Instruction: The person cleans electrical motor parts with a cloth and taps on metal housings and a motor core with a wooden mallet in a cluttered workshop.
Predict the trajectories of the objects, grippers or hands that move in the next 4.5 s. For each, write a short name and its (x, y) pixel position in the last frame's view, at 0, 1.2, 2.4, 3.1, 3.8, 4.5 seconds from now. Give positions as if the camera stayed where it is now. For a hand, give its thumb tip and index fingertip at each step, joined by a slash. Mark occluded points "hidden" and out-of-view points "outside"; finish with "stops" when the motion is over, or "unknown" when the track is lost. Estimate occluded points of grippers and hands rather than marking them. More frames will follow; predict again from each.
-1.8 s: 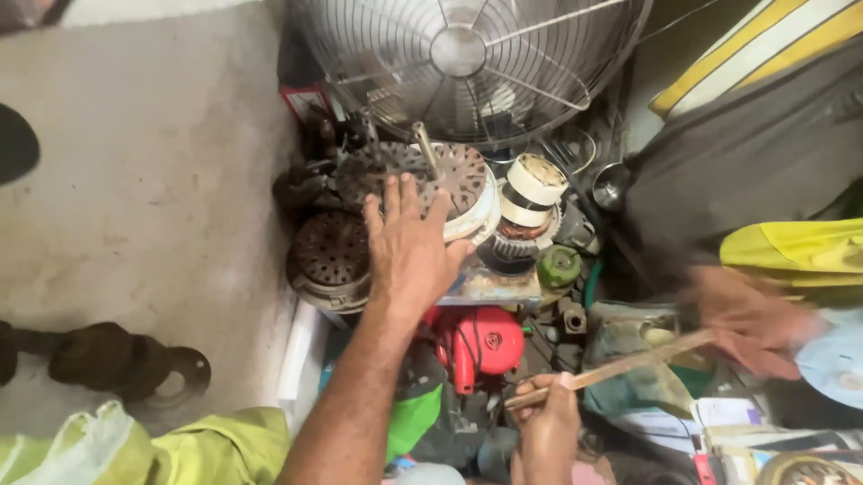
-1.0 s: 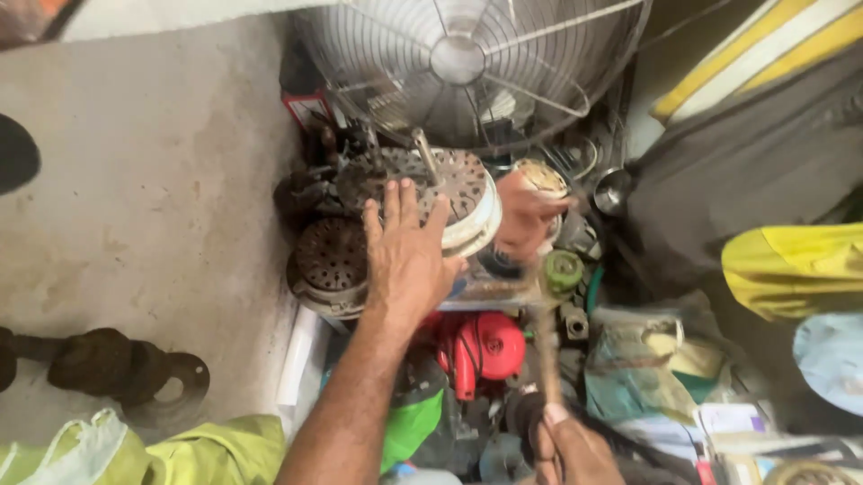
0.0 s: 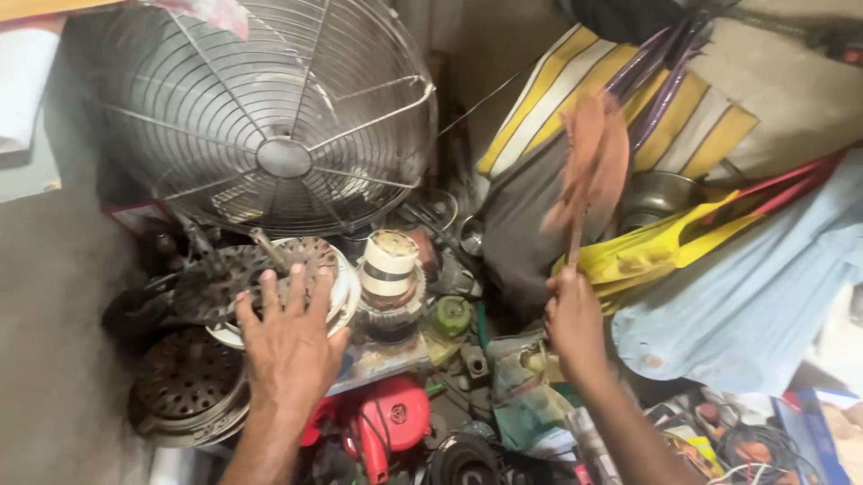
wooden stick duster with reddish cloth: (580, 209) (438, 134) (533, 151) (436, 238) (535, 70) (514, 32)
right hand: (561, 289)/(547, 299) (553, 154)/(570, 163) (539, 240)/(524, 256) (473, 261)/(470, 277) (508, 157)/(497, 159) (508, 88)/(505, 96)

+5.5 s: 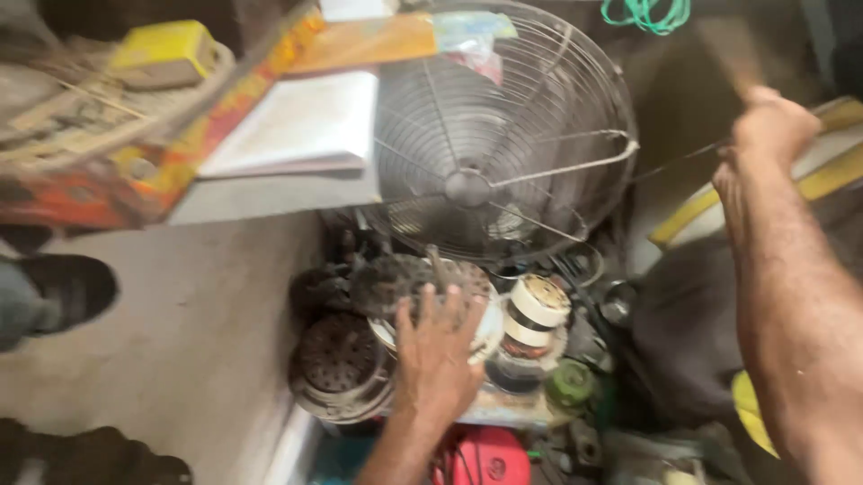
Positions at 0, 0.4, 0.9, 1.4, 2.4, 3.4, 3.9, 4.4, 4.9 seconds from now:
wooden stick duster with reddish cloth: (735, 61) (760, 64) (636, 140) (804, 114) (663, 161) (664, 149) (774, 210) (537, 197) (727, 224)
left hand: (479, 366)/(479, 294) (479, 368)/(479, 295) (475, 366)/(473, 295) (481, 360)/(479, 287) (484, 354)/(490, 280) (485, 360)/(489, 286) (485, 357)/(488, 284) (489, 361)/(491, 292) (488, 328)/(473, 282)
right hand: (726, 88)/(717, 93) (727, 97)/(713, 102) (719, 163)/(716, 166) (772, 184)/(771, 188) (675, 222)/(671, 228) (649, 225)/(647, 226) (706, 312)/(698, 296) (590, 342)/(585, 356) (603, 370)/(598, 373)

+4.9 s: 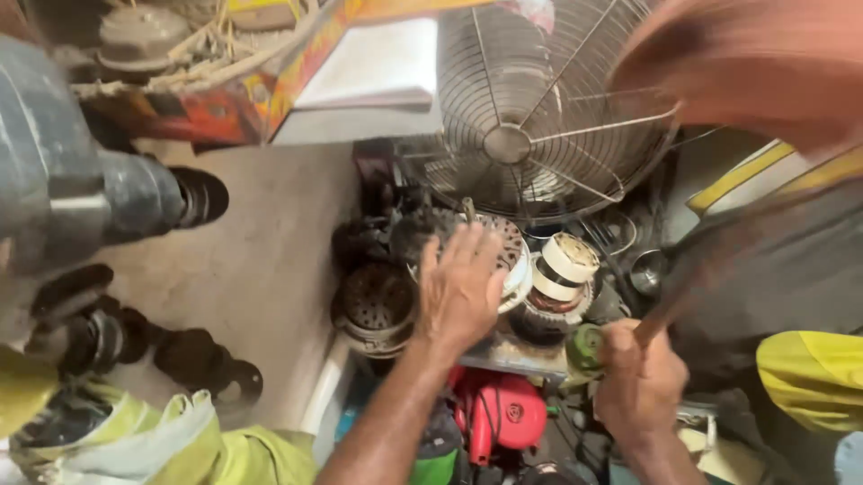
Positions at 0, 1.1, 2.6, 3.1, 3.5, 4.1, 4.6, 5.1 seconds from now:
wooden stick duster with reddish cloth: (742, 202) (389, 377) (488, 462) outside (457, 476) (490, 444) (457, 441) (443, 421)
left hand: (509, 287)/(499, 244) (271, 277)/(308, 263) (483, 387)/(474, 339) (493, 391)/(495, 349) (473, 430)/(478, 399) (463, 417)/(460, 390) (427, 389)/(420, 374) (391, 377)/(390, 378)
right hand: (614, 328)/(607, 334) (441, 460)/(450, 478) outside outside outside outside outside outside

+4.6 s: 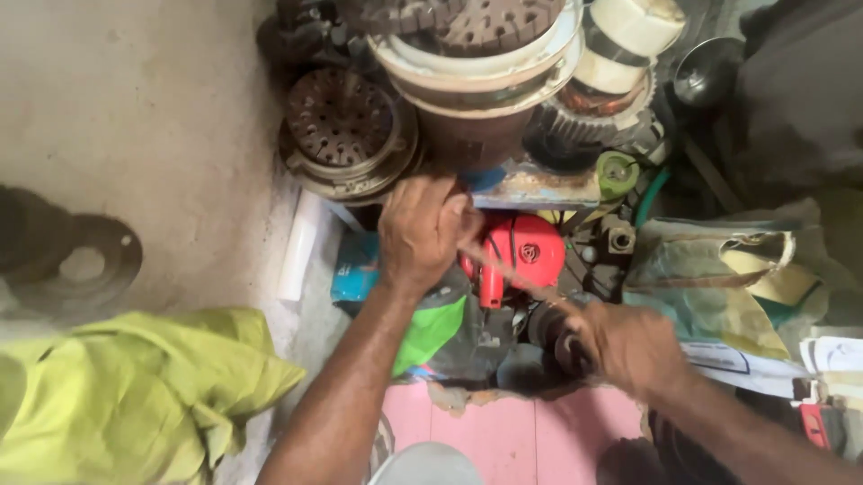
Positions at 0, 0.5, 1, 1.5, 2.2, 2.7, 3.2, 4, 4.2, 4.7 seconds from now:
wooden stick duster with reddish cloth: (492, 264) (477, 244) (458, 196) (408, 209) (405, 218) (455, 228) (510, 227) (512, 293) (597, 295) (683, 265)
left hand: (469, 204)/(458, 187) (418, 195)/(415, 198) (390, 198)/(385, 190) (383, 245)/(371, 218) (396, 244)/(381, 233) (390, 232)/(375, 212) (416, 236)/(393, 197) (482, 265)/(471, 219) (517, 279)/(520, 235) (679, 327)/(650, 305)
right hand: (575, 325)/(599, 328) (556, 312)/(572, 311) (559, 290)/(578, 293) (509, 259)/(529, 257) (500, 240)/(503, 237) (538, 252)/(550, 251) (584, 320)/(601, 319) (641, 401)/(653, 389) (650, 384)/(660, 390) (716, 400)/(708, 423)

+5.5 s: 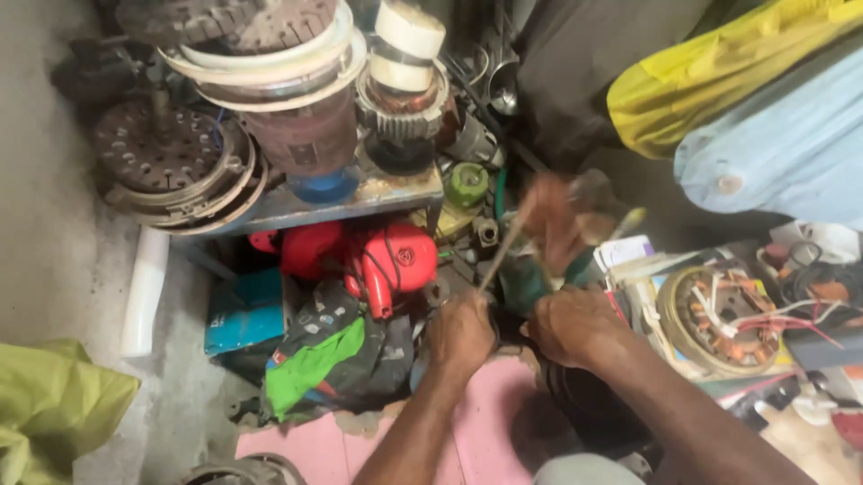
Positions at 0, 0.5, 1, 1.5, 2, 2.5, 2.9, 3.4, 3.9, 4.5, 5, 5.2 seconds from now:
wooden stick duster with reddish cloth: (516, 232) (500, 187) (527, 156) (482, 172) (517, 118) (517, 104) (499, 81) (476, 157) (506, 79) (487, 113) (526, 46) (465, 132)
left hand: (477, 300)/(473, 292) (474, 259)/(472, 248) (490, 238)/(486, 235) (469, 233)/(476, 201) (460, 222)/(471, 204) (456, 224)/(468, 210) (458, 225)/(472, 203) (457, 222)/(474, 193) stops
right hand: (526, 324)/(545, 324) (528, 295)/(539, 293) (486, 220)/(479, 229) (490, 226)/(489, 225) (494, 218)/(496, 223) (490, 208)/(492, 210) (494, 165)/(494, 172) (492, 186)/(497, 195) (489, 157)/(486, 168) (490, 160)/(488, 166) (503, 128)/(496, 142) (482, 154)/(481, 165)

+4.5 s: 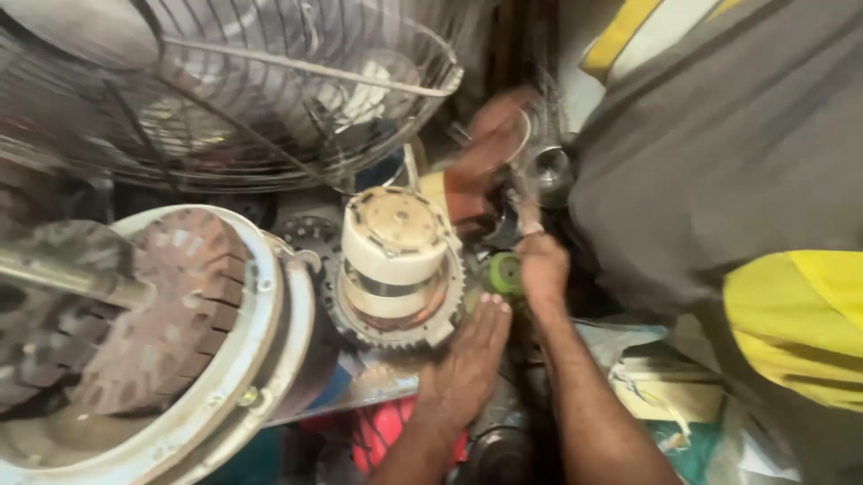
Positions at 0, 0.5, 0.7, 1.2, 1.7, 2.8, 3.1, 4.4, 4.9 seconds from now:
wooden stick duster with reddish cloth: (512, 168) (571, 87) (484, 198) (513, 143) (503, 116) (507, 94) (542, 148) (546, 199) (549, 149)
left hand: (483, 347)/(500, 298) (484, 345)/(502, 299) (482, 346)/(500, 300) (482, 349)/(499, 302) (490, 344)/(501, 302) (490, 332)/(500, 293) (486, 332)/(497, 292) (486, 314)/(497, 275) (480, 309)/(493, 275)
right hand: (519, 231)/(515, 235) (542, 202)/(529, 216) (509, 229)/(507, 240) (517, 206)/(511, 224) (510, 171)/(516, 188) (511, 142)/(513, 158) (516, 198)/(508, 210) (518, 284)/(512, 290) (515, 287)/(510, 295)

